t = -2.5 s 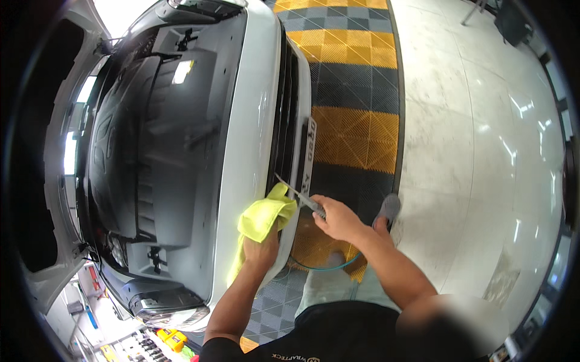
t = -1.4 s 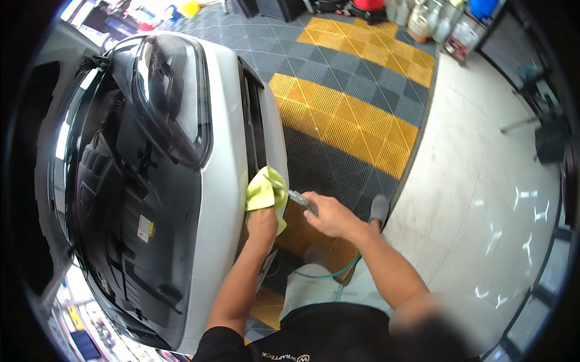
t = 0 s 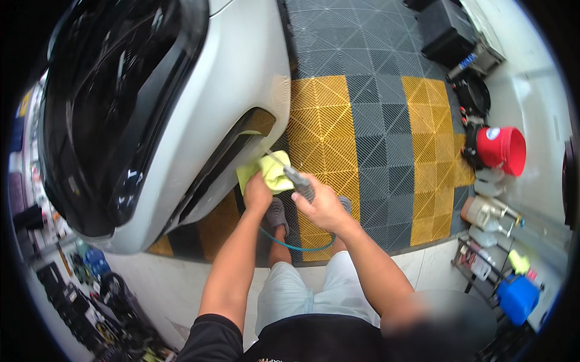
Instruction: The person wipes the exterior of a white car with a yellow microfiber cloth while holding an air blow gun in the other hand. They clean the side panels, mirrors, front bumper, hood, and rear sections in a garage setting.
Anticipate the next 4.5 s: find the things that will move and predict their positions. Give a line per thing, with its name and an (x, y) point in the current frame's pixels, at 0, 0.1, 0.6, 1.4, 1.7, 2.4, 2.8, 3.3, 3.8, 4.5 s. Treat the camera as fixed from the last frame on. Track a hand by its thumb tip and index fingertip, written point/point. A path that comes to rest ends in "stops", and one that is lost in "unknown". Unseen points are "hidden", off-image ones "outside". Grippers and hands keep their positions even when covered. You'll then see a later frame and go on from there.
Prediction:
yellow microfiber cloth: (267, 172) (266, 193) (249, 252) (192, 213) (251, 150) (226, 189) (202, 219) (257, 150) (263, 149) (197, 226)
gray air blow gun with teal hose: (299, 182) (292, 193) (241, 233) (281, 223) (331, 177) (271, 197) (257, 221) (334, 164) (337, 149) (265, 222)
left hand: (266, 181)/(263, 176) (249, 201)/(249, 196) (223, 257)/(233, 249) (176, 212)/(177, 201) (231, 149)/(232, 138) (196, 213)/(194, 203) (190, 224)/(190, 212) (239, 139)/(244, 129) (239, 145)/(245, 136) (174, 238)/(174, 226)
right hand: (294, 195)/(295, 176) (286, 205)/(287, 187) (242, 245)/(238, 226) (276, 239)/(279, 226) (326, 195)/(325, 185) (267, 210)/(270, 202) (255, 234)/(258, 218) (330, 180)/(329, 168) (334, 162)/(334, 148) (271, 238)/(261, 220)

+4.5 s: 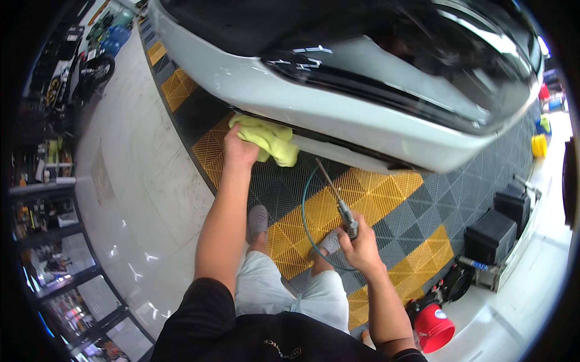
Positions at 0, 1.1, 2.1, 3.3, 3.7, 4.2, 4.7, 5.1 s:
yellow microfiber cloth: (266, 139) (222, 91) (178, 44) (185, 52) (204, 83) (242, 119) (175, 64) (189, 53)
gray air blow gun with teal hose: (347, 219) (248, 158) (164, 67) (172, 103) (202, 140) (227, 161) (201, 98) (183, 72)
left hand: (238, 121)/(249, 113) (222, 80)/(222, 80) (175, 37)/(176, 31) (191, 49)/(198, 46) (217, 82)/(225, 79) (239, 116)/(245, 116) (173, 61)/(180, 62) (194, 58)/(198, 55)
right hand: (338, 233)/(345, 213) (236, 172)/(254, 153) (157, 73)/(168, 63) (165, 107)/(180, 99) (192, 145)/(210, 139) (217, 160)/(219, 165) (193, 100)/(193, 106) (177, 75)/(177, 81)

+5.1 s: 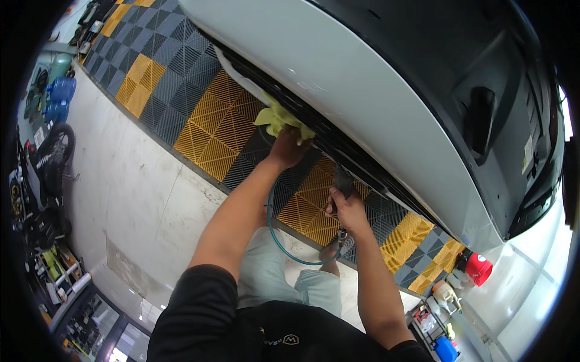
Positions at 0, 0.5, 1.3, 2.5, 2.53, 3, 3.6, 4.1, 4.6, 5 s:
yellow microfiber cloth: (281, 119) (233, 79) (431, 253) (525, 198) (526, 195) (459, 185) (541, 180) (551, 145) (550, 150) (552, 105)
gray air blow gun with teal hose: (342, 182) (339, 198) (442, 269) (521, 207) (521, 206) (482, 222) (537, 197) (543, 169) (539, 137) (554, 114)
left hand: (305, 133)/(303, 123) (251, 79)/(251, 75) (451, 242)/(448, 227) (525, 190)/(529, 182) (527, 186)/(531, 179) (461, 186)/(458, 180) (542, 180)/(546, 173) (549, 147)/(551, 141) (549, 147)/(551, 136) unknown
right hand: (334, 190)/(333, 196) (328, 205)/(336, 202) (440, 273)/(440, 267) (521, 212)/(519, 205) (521, 211)/(519, 204) (484, 226)/(479, 221) (537, 202)/(537, 195) (543, 175)/(542, 168) (540, 141)/(537, 136) (555, 117)/(553, 111)

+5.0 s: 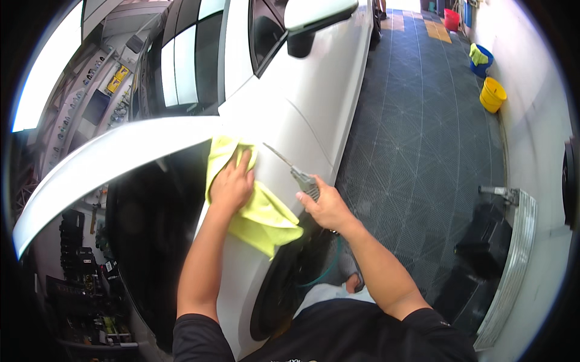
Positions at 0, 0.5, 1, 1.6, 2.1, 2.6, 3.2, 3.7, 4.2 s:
yellow microfiber cloth: (249, 199) (233, 90) (300, 153) (328, 194) (321, 195) (289, 250) outside outside (282, 274)
gray air blow gun with teal hose: (306, 184) (333, 142) (360, 189) (385, 208) (363, 191) (353, 218) (291, 322) (298, 335) (342, 298)
left hand: (250, 174)/(245, 151) (218, 81)/(205, 72) (311, 163)/(313, 147) (336, 195)/(334, 193) (335, 189)/(333, 184) (308, 251)/(302, 244) outside outside (264, 272)/(265, 268)
right hand: (301, 195)/(306, 179) (329, 147)/(327, 143) (358, 192)/(358, 194) (381, 208)/(380, 211) (361, 192)/(358, 196) (349, 227)/(347, 227) (293, 330)/(292, 317) (302, 342)/(301, 331) (349, 308)/(343, 297)

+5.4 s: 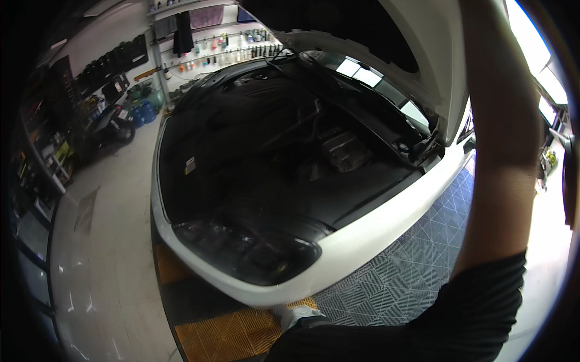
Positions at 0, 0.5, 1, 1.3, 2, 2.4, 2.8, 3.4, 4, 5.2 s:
yellow microfiber cloth: hidden hidden hidden hidden hidden (152, 345) (149, 324) (167, 361) hidden (115, 177)
gray air blow gun with teal hose: hidden hidden (144, 340) (141, 335) (136, 325) (133, 320) (140, 283) (160, 279) (104, 306) (158, 177)
white car hood: (390, 41) (371, 34) (343, 26) (283, 47) (257, 110) (253, 135) stops
left hand: (200, 360)/outside outside (150, 361)/outside (143, 351)/(146, 359) (126, 321)/(127, 327) (131, 327)/(133, 332) (146, 320)/(146, 318) (142, 351)/(142, 350) outside (121, 192)/(124, 189)

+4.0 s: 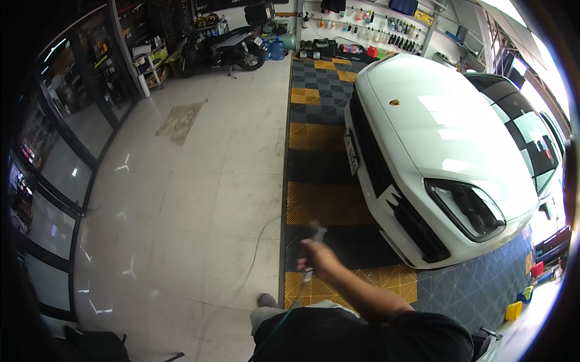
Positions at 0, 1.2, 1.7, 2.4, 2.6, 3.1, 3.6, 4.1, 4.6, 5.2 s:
yellow microfiber cloth: hidden (331, 99) (377, 89) (405, 125) (414, 181) (386, 121) (478, 177) (507, 207) (521, 209) (530, 199)
gray air blow gun with teal hose: (314, 243) (419, 134) (413, 125) (411, 183) (416, 202) (436, 276) (501, 288) (519, 290) (540, 255) (549, 237)
left hand: (174, 326)/(176, 324) (341, 118)/(342, 117) (387, 98)/(387, 90) (406, 138)/(412, 132) (402, 186)/(416, 185) (394, 135)/(390, 124) (481, 185)/(482, 175) (506, 218)/(509, 206) (520, 217)/(523, 208) (529, 204)/(531, 198)
right hand: (305, 240)/(302, 243) (416, 132)/(418, 135) (409, 122)/(413, 128) (405, 176)/(409, 186) (411, 195)/(419, 204) (434, 271)/(437, 276) (499, 284)/(502, 284) (518, 289)/(518, 286) (538, 257)/(540, 253) (548, 240)/(549, 235)

